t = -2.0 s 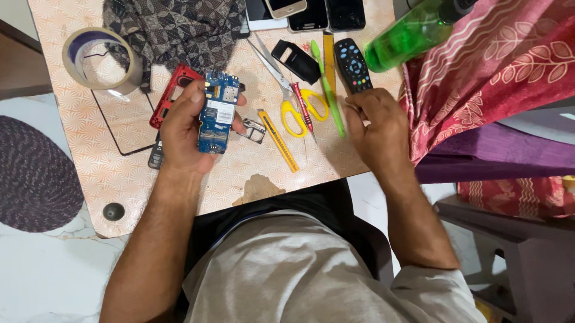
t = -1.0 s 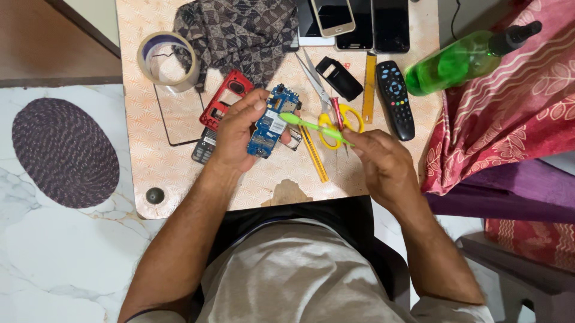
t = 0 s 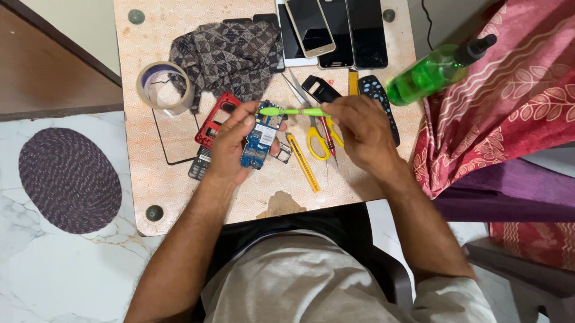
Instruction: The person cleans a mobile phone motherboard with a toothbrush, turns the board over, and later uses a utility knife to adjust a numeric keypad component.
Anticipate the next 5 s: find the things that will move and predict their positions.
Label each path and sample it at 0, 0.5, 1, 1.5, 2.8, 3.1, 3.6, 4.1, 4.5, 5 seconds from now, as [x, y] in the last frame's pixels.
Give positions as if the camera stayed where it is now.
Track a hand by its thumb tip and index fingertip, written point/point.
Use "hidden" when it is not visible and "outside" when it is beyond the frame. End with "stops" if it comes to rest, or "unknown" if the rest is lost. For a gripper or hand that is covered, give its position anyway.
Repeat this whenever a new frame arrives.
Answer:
green toothbrush: [307, 112] [316, 116] [322, 113] [317, 115] [322, 105] [314, 106] [318, 111] [317, 97] [317, 99] [320, 109]
left hand: [251, 117]/[267, 107] [256, 122]/[278, 103] [258, 118]/[282, 100] [267, 124]/[282, 109] [255, 115]/[280, 109] [255, 113]/[278, 107] [257, 114]/[280, 106] [261, 119]/[280, 109] [264, 118]/[280, 109] [257, 114]/[281, 111]
right hand: [338, 118]/[324, 107] [341, 122]/[333, 110] [345, 124]/[336, 111] [356, 122]/[336, 108] [343, 110]/[333, 102] [341, 108]/[329, 99] [341, 114]/[331, 105] [349, 100]/[333, 94] [340, 104]/[332, 102] [347, 107]/[337, 102]

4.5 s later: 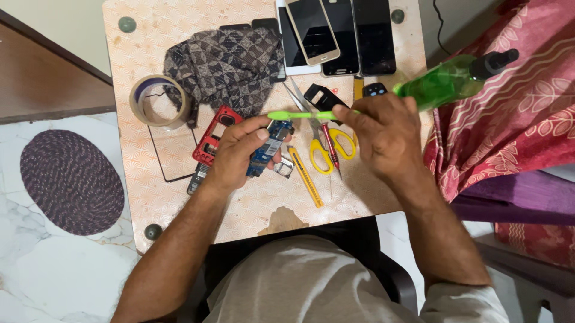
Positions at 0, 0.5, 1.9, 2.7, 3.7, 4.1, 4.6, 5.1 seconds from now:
green toothbrush: [319, 115] [323, 125] [327, 113] [329, 119] [332, 121] [332, 121] [318, 129] [317, 127]
left hand: [264, 132]/[281, 120] [256, 130]/[281, 124] [254, 133]/[282, 128] [253, 132]/[279, 121] [248, 125]/[277, 121] [247, 126]/[277, 120] [252, 127]/[278, 121] [255, 128]/[278, 120]
right hand: [345, 119]/[335, 116] [352, 121]/[341, 117] [353, 110]/[342, 106] [358, 123]/[348, 114] [358, 123]/[346, 120] [354, 124]/[344, 123] [348, 124]/[334, 123] [346, 123]/[335, 119]

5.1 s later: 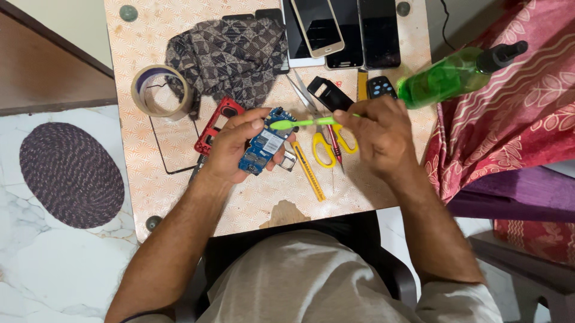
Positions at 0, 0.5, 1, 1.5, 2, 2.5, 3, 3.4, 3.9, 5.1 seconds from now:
blue phone motherboard: [268, 141] [270, 142] [273, 144] [272, 144] [273, 145] [274, 144] [276, 149] [275, 147] [275, 148] [272, 156]
green toothbrush: [321, 121] [332, 115] [322, 115] [316, 117] [323, 111] [322, 117] [336, 113] [331, 107] [323, 115] [336, 113]
left hand: [257, 122]/[280, 114] [263, 123]/[286, 119] [267, 121]/[289, 115] [248, 105]/[294, 120] [250, 107]/[293, 119] [252, 107]/[295, 121] [273, 131]/[295, 121] [272, 132]/[291, 126] [273, 132]/[294, 126] [268, 137]/[295, 138]
right hand: [350, 118]/[339, 114] [359, 114]/[347, 113] [351, 115]/[339, 112] [346, 109]/[335, 107] [358, 100]/[344, 101] [353, 106]/[342, 106] [373, 112]/[356, 107] [361, 102]/[346, 100] [358, 110]/[344, 105] [362, 101]/[349, 104]

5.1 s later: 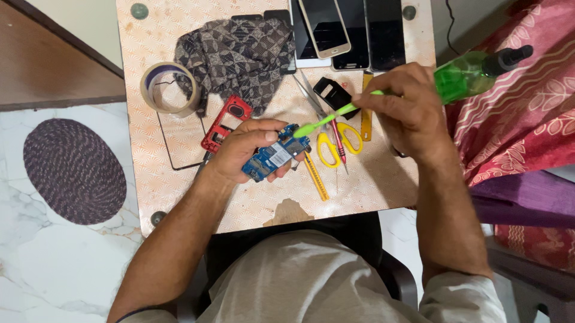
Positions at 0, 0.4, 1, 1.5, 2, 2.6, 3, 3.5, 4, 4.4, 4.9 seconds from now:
blue phone motherboard: [275, 153] [272, 152] [272, 149] [274, 148] [272, 150] [273, 150] [271, 149] [273, 148] [268, 145] stops
green toothbrush: [340, 112] [332, 112] [337, 114] [338, 118] [327, 118] [332, 114] [337, 124] [334, 119] [333, 124] stops
left hand: [272, 135]/[298, 136] [265, 136]/[294, 137] [265, 133]/[292, 127] [266, 132]/[294, 131] [265, 131]/[293, 132] [266, 132]/[294, 129] [263, 131]/[291, 127] [266, 130]/[292, 126] [261, 128]/[286, 122] [257, 127]/[282, 122] [258, 127]/[280, 118]
right hand: [366, 100]/[352, 103] [363, 114]/[354, 106] [363, 113]/[352, 108] [372, 110]/[358, 109] [358, 107]/[346, 107] [358, 113]/[348, 109] [359, 129]/[347, 120] [361, 120]/[346, 114] [361, 120]/[350, 120] [361, 123]/[351, 123] [354, 120]/[347, 122]

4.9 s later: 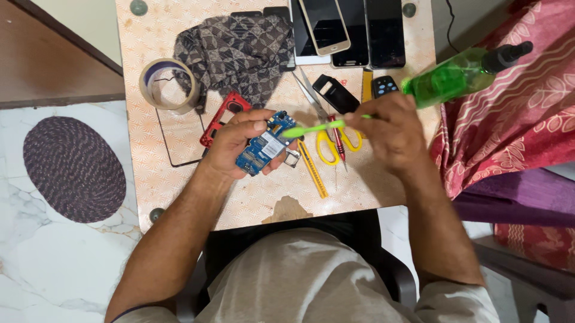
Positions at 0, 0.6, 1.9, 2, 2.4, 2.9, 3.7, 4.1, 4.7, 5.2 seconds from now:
blue phone motherboard: [266, 144] [271, 141] [276, 139] [278, 137] [279, 138] [274, 137] [278, 137] [276, 141] stops
green toothbrush: [330, 125] [325, 129] [317, 125] [305, 136] [305, 137] [301, 145] [298, 153] [310, 137] [314, 135] [355, 111]
left hand: [257, 125]/[279, 116] [264, 118]/[290, 122] [258, 102]/[296, 118] [254, 99]/[297, 113] [254, 99]/[297, 115] [272, 111]/[291, 120] [274, 111]/[294, 116] [273, 114]/[295, 119] [271, 114]/[293, 119] [268, 112]/[292, 114]
right hand: [353, 120]/[347, 122] [355, 128]/[344, 125] [337, 132]/[327, 126] [334, 134]/[323, 129] [328, 138]/[319, 137] [328, 144]/[311, 142] [324, 152]/[308, 151] [338, 140]/[325, 137] [340, 138]/[328, 134] [377, 117]/[370, 110]

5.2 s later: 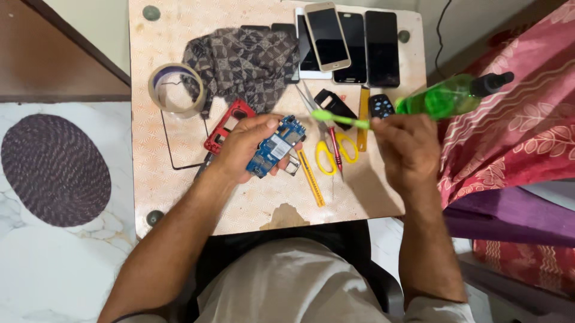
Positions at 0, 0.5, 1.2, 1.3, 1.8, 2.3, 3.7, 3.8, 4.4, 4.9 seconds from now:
blue phone motherboard: [276, 146] [276, 146] [279, 151] [277, 151] [277, 151] [283, 156] [297, 144] stops
green toothbrush: [357, 123] [340, 131] [347, 124] [340, 127] [340, 128] [345, 124] [350, 132] [347, 130] [347, 130] [343, 136]
left hand: [274, 119]/[295, 123] [272, 117]/[291, 129] [277, 125]/[298, 129] [274, 125]/[297, 130] [274, 126]/[299, 129] [283, 135]/[302, 143] [295, 151]/[301, 129] stops
right hand: [376, 130]/[371, 123] [365, 139]/[355, 129] [371, 127]/[357, 125] [374, 126]/[360, 123] [365, 130]/[358, 125] [372, 127]/[362, 121] [357, 136]/[363, 125] [361, 131]/[364, 121] [357, 130]/[363, 124] [356, 132]/[359, 126]

